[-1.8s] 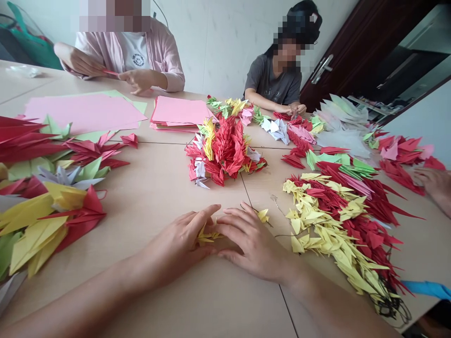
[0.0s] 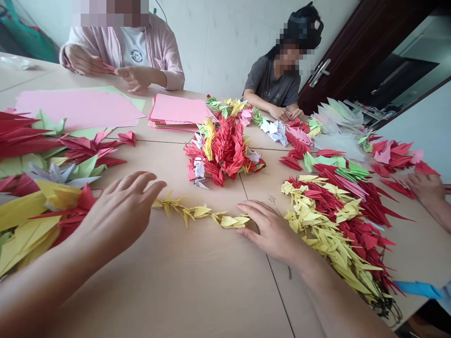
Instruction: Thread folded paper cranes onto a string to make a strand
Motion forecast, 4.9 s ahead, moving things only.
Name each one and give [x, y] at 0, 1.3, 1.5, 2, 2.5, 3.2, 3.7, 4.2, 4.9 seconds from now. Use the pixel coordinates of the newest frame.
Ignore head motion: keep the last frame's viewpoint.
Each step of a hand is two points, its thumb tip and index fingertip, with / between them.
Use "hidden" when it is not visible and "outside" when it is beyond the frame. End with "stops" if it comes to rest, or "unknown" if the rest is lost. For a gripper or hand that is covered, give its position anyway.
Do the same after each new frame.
strand of yellow paper cranes: [197, 213] [191, 206] [185, 202] [186, 205] [188, 208] [191, 213] [209, 229] [211, 226] [211, 230]
left hand: [149, 199]/[168, 190] [204, 240]/[202, 221] [238, 299]/[244, 242] [238, 298]/[248, 247] [237, 304]/[249, 251] [232, 271]/[235, 225] [225, 254]/[227, 219] [222, 252]/[226, 218] [202, 229]/[203, 195]
right hand: [237, 227]/[234, 206] [232, 235]/[226, 220] [240, 215]/[229, 214] [239, 215]/[229, 213] [237, 216]/[229, 213] [232, 219]/[228, 214] stops

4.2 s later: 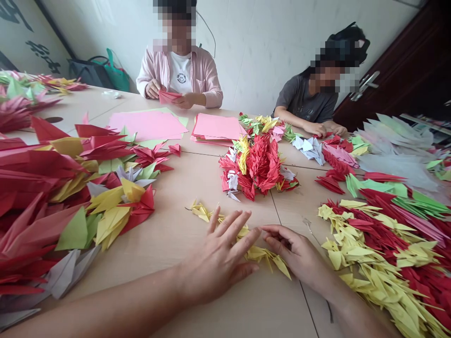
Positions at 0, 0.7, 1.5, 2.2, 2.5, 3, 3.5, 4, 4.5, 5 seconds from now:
strand of yellow paper cranes: [243, 237] [244, 241] [233, 225] [215, 254] [216, 247] [220, 247] [219, 248] [219, 253] stops
left hand: [256, 265]/[260, 231] [237, 237]/[239, 205] [210, 196]/[207, 195] [206, 198]/[209, 194] [202, 195]/[213, 191] [209, 199]/[218, 178] [214, 201]/[214, 170] [219, 199]/[217, 189] [219, 201]/[213, 191] [218, 201]/[218, 191]
right hand: [265, 235]/[259, 230] [268, 237]/[260, 230] [256, 251]/[249, 244] [214, 204]/[213, 198] [207, 208]/[211, 209] [220, 194]/[218, 203] [214, 199]/[216, 204] [214, 201]/[218, 206] [213, 204]/[221, 212] [215, 201]/[219, 211]

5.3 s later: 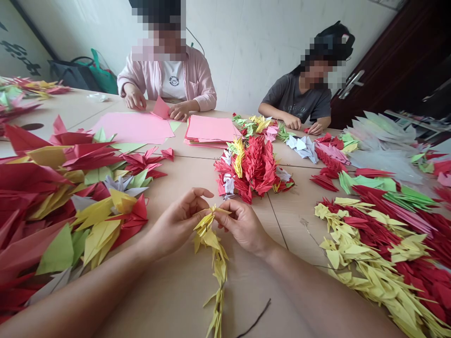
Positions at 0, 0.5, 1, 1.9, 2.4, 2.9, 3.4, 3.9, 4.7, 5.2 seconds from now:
strand of yellow paper cranes: [219, 265] [219, 265] [219, 265] [220, 266] [220, 266] [222, 266] [228, 264] stops
left hand: [215, 208]/[213, 198] [211, 203]/[209, 195] [214, 207]/[212, 197] [211, 204]/[204, 198] [206, 196]/[202, 194] [212, 202]/[211, 202] [218, 212]/[219, 203] [208, 207]/[211, 212] [213, 213]/[205, 216] [210, 214]/[214, 212]
right hand: [210, 211]/[217, 219] [216, 204]/[217, 204] [212, 208]/[217, 216] [205, 224]/[213, 216] [205, 225]/[211, 224] [214, 209]/[211, 212] [216, 205]/[216, 210] [213, 209]/[213, 216] [211, 212]/[216, 221] [213, 210]/[217, 220]

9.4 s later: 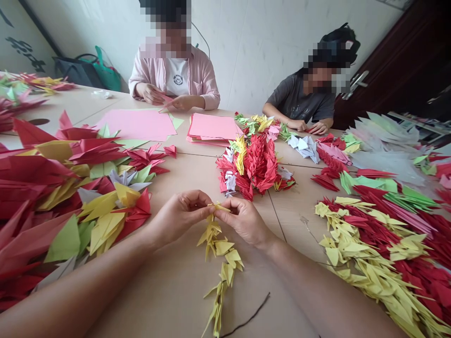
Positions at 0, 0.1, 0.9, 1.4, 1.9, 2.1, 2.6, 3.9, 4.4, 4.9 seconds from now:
left hand: [218, 208]/[213, 211] [219, 208]/[214, 210] [217, 203]/[209, 205] [211, 194]/[202, 198] [210, 192]/[203, 197] [209, 188]/[203, 187] [218, 204]/[212, 204] [216, 208]/[210, 203] [216, 207]/[210, 202] [217, 204]/[212, 195]
right hand: [211, 210]/[217, 216] [212, 209]/[218, 216] [219, 210]/[218, 203] [217, 215]/[218, 201] [217, 208]/[217, 210] [222, 199]/[223, 204] [216, 205]/[220, 208] [214, 208]/[219, 212] [213, 209]/[217, 213] [219, 198]/[220, 203]

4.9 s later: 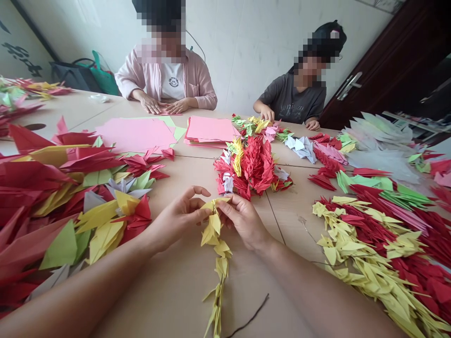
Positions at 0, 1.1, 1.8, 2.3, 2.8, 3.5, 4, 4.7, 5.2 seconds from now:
strand of yellow paper cranes: [221, 259] [219, 259] [215, 259] [215, 260] [214, 260] [211, 253] [212, 249] stops
left hand: [214, 206]/[210, 197] [209, 199]/[204, 193] [213, 207]/[209, 194] [214, 208]/[208, 197] [215, 206]/[210, 196] [211, 198]/[203, 203] [213, 207]/[211, 210] [215, 207]/[208, 216] [217, 208]/[210, 212]
right hand: [216, 200]/[217, 205] [212, 211]/[212, 211] [213, 206]/[217, 212] [211, 207]/[214, 216] [213, 207]/[214, 212] [213, 209]/[210, 208] [215, 204]/[216, 210] [212, 208]/[216, 214] [216, 202]/[220, 209]

